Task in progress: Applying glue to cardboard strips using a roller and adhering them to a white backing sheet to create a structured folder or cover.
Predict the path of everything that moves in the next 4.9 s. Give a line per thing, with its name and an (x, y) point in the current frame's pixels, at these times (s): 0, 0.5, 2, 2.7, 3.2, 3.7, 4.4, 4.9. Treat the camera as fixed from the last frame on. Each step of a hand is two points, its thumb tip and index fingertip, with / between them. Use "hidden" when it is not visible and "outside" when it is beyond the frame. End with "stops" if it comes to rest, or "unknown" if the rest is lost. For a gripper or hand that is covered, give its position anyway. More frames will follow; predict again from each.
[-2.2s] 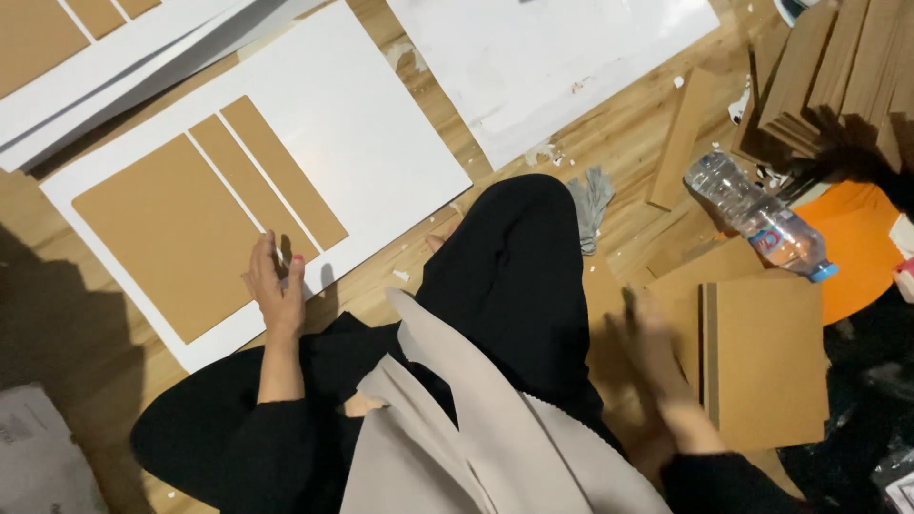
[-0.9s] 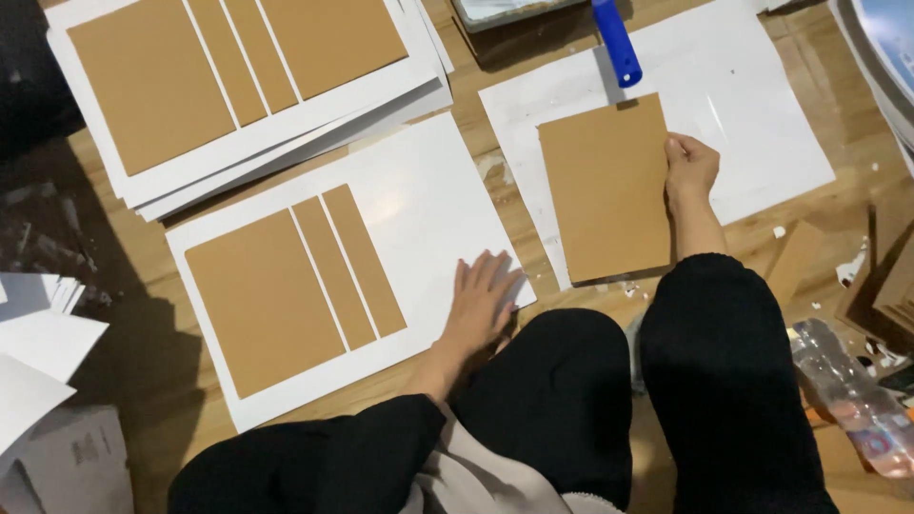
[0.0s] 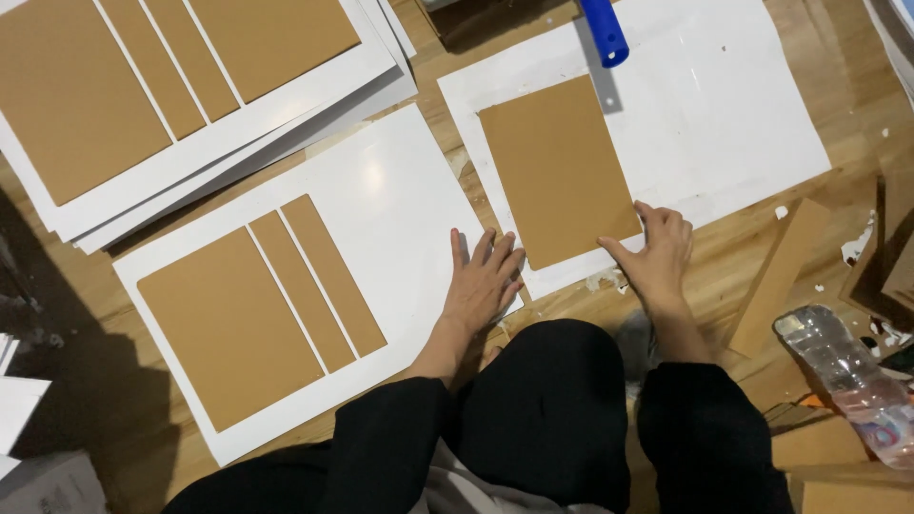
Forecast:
narrow brown cardboard strip: hidden hidden (768, 220) (719, 155) (640, 119) (663, 135) stops
clear water bottle with blue cap: (850, 385) (850, 385) (850, 385) (850, 385) (850, 385) (850, 385) (850, 385) (881, 357)
left hand: (519, 281)/(521, 251) (520, 281)/(524, 252) (515, 280)/(518, 247) (518, 281)/(519, 247) (527, 282)/(528, 250) (531, 283)/(530, 243) (515, 378)/(506, 332) (465, 359)/(472, 343)
right hand: (598, 241)/(634, 205) (603, 231)/(633, 200) (759, 263)/(763, 259) (725, 183)/(737, 167) (651, 137)/(655, 125) (703, 161)/(732, 145) (784, 280)/(823, 271) (840, 364)/(913, 322)

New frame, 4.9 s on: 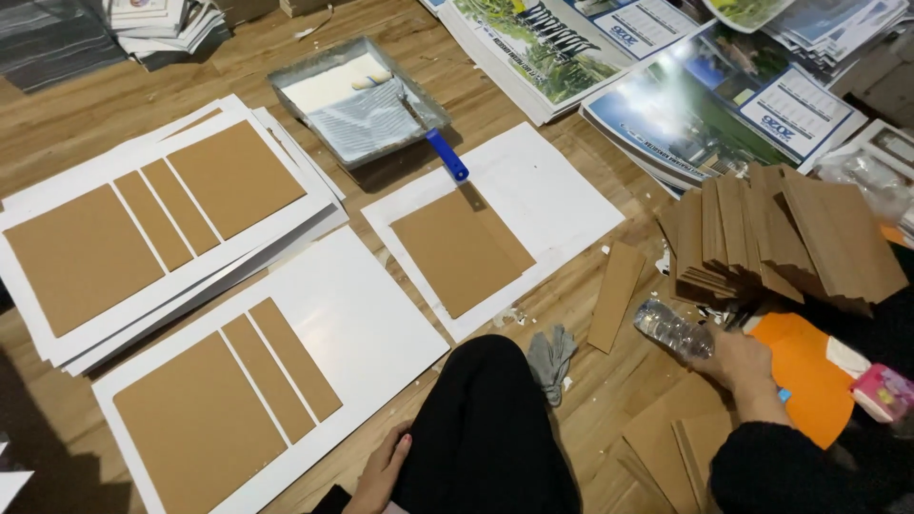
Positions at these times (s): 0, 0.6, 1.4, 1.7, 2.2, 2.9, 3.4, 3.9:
thin bundle of cardboard strips: (615, 297) (615, 297) (616, 301) (633, 286) (651, 245) (636, 296) (632, 312) (629, 311)
clear water bottle with blue cap: (700, 346) (737, 322) (723, 337) stops
left hand: (408, 438)/(415, 428) (400, 453)/(410, 448) (398, 470)/(406, 461) (400, 466)/(408, 455) stops
right hand: (690, 365)/(712, 321) (726, 316)/(727, 302) (593, 325)/(626, 342) (608, 306)/(612, 308) (640, 279)/(632, 251) (629, 318)/(624, 310) (627, 338)/(637, 330) (606, 331)/(632, 331)

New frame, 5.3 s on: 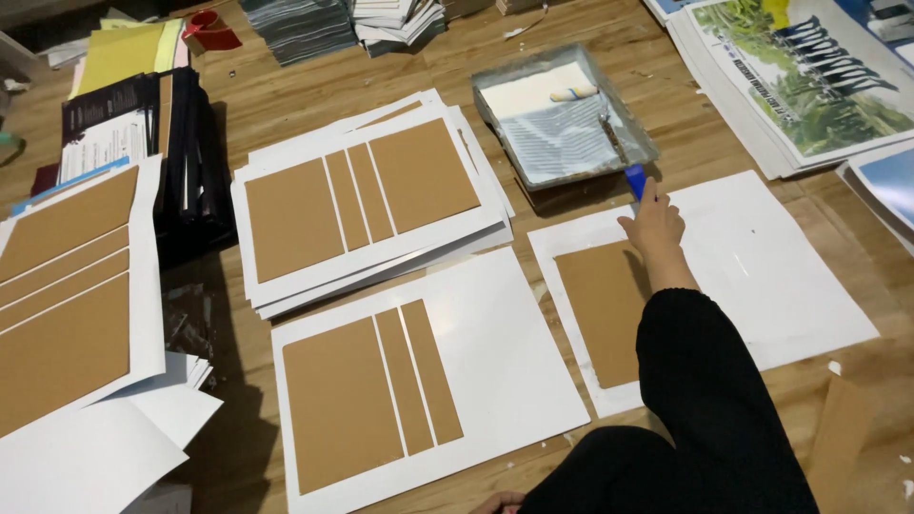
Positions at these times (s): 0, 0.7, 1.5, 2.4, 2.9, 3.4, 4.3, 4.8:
glue roller with blue handle: (638, 186) (663, 238) outside outside (708, 452) (715, 477) outside (810, 440)
left hand: (500, 495)/(512, 486) (505, 503)/(515, 490) (582, 452)/(584, 431) (580, 453)/(581, 435) (573, 454)/(578, 444) (576, 454)/(577, 445) (590, 445)/(583, 440) (593, 446)/(582, 443)
right hand: (623, 219)/(654, 183) (686, 262)/(658, 224) outside outside outside/(706, 445) outside/(714, 469) outside (836, 479)/(800, 424)

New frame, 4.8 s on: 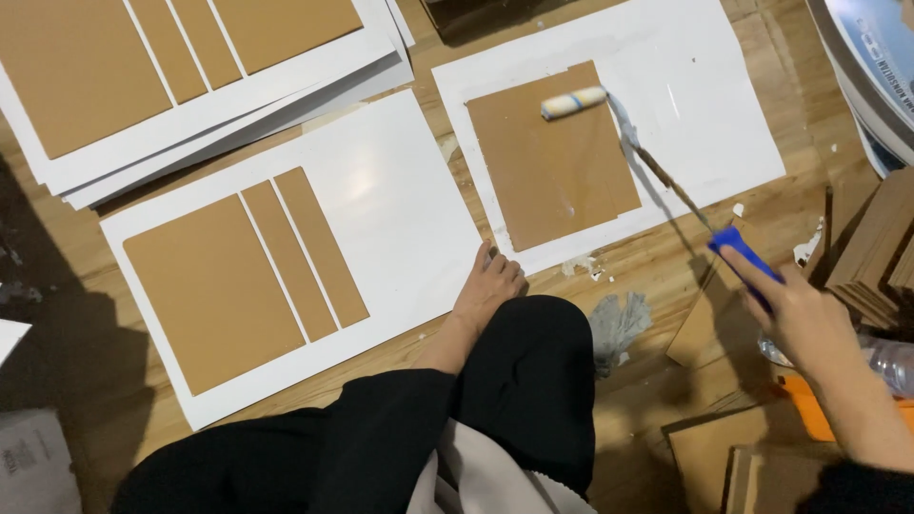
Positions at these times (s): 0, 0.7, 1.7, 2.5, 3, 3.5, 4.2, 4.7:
large brown cardboard panel: (540, 161) (540, 161) (540, 161) (540, 161) (540, 161) (540, 161) (553, 150) (504, 133)
glue roller with blue handle: (745, 266) (708, 229) (752, 423) (674, 165) (741, 415) (691, 94) (629, 60) (629, 60)
left hand: (523, 282)/(513, 280) (520, 282)/(510, 280) (515, 279)/(509, 277) (510, 292)/(508, 284) (499, 297)/(500, 288) (515, 251)/(507, 248) (520, 230)/(521, 245) (397, 246)/(397, 224)
right hand: (748, 293)/(730, 246) (708, 259)/(693, 214) (755, 467)/(738, 407) (682, 195)/(686, 143) (730, 444)/(730, 409) (692, 123)/(711, 72) (521, 210)/(545, 204) (568, 136)/(576, 138)

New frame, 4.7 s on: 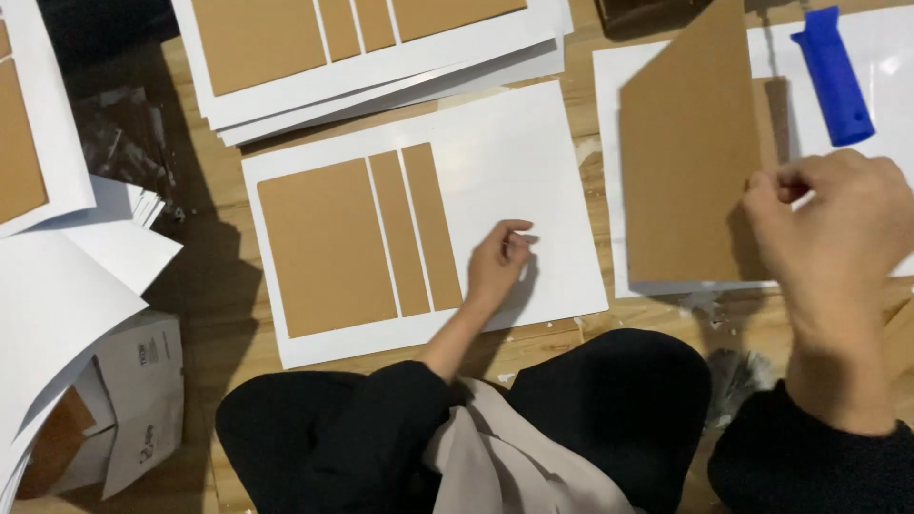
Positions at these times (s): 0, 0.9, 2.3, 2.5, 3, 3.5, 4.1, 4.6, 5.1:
large brown cardboard panel: (690, 157) (515, 217) (503, 213) (503, 211) (509, 223) (530, 216) stops
left hand: (524, 251)/(530, 228) (454, 252)/(447, 218) (463, 262)/(454, 224) (463, 258)/(454, 221) (468, 271)/(451, 220) (497, 275)/(486, 219) (491, 256)/(477, 202) (486, 261)/(471, 207) (477, 222)/(452, 183)
right hand: (776, 175)/(786, 178) (584, 242)/(584, 245) (578, 248)/(587, 236) (582, 245)/(592, 234) (590, 243)/(595, 233) (613, 224)/(612, 215) (596, 224)/(608, 199) (590, 228)/(600, 203) (576, 249)/(601, 222)

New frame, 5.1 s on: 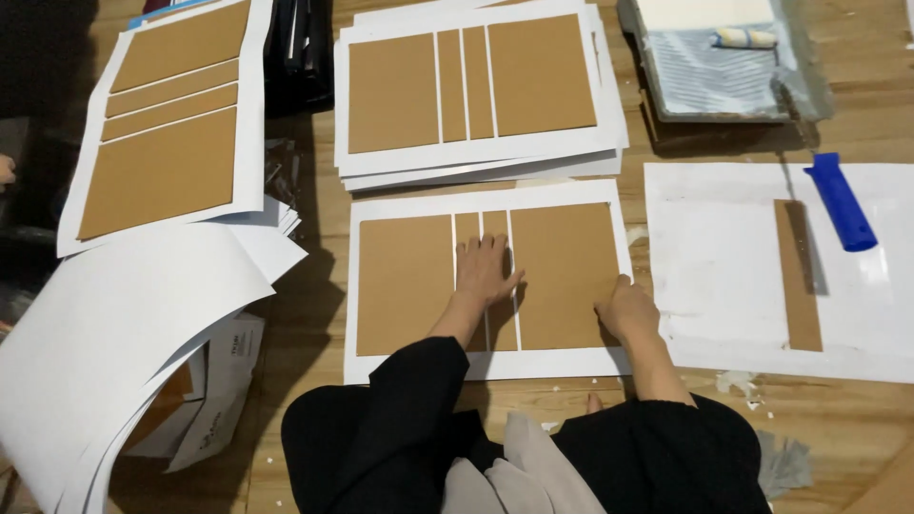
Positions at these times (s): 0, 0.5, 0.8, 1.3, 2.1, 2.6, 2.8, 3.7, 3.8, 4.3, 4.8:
white sheet with glued cardboard panels: (170, 106) (170, 106) (170, 106) (170, 106) (224, 123) (316, 171) (405, 51) (474, 89) stops
left hand: (520, 272)/(502, 240) (478, 190)/(491, 147) (509, 263)/(505, 229) (464, 212)/(434, 200) (239, 244)/(248, 241) (263, 314)/(261, 305) (305, 191)/(298, 173) (300, 164)/(297, 151) (311, 190)/(310, 173) (525, 359)/(512, 320) (523, 359)/(519, 309)
right hand: (601, 305)/(622, 287) (601, 293)/(622, 288) (602, 287)/(622, 277) (615, 298)/(635, 281) (526, 222)/(521, 226) (418, 144)/(436, 134) (522, 47)/(548, 35) (573, 272)/(568, 267) (605, 315)/(612, 309) (614, 322)/(629, 308) (620, 334)/(630, 307)

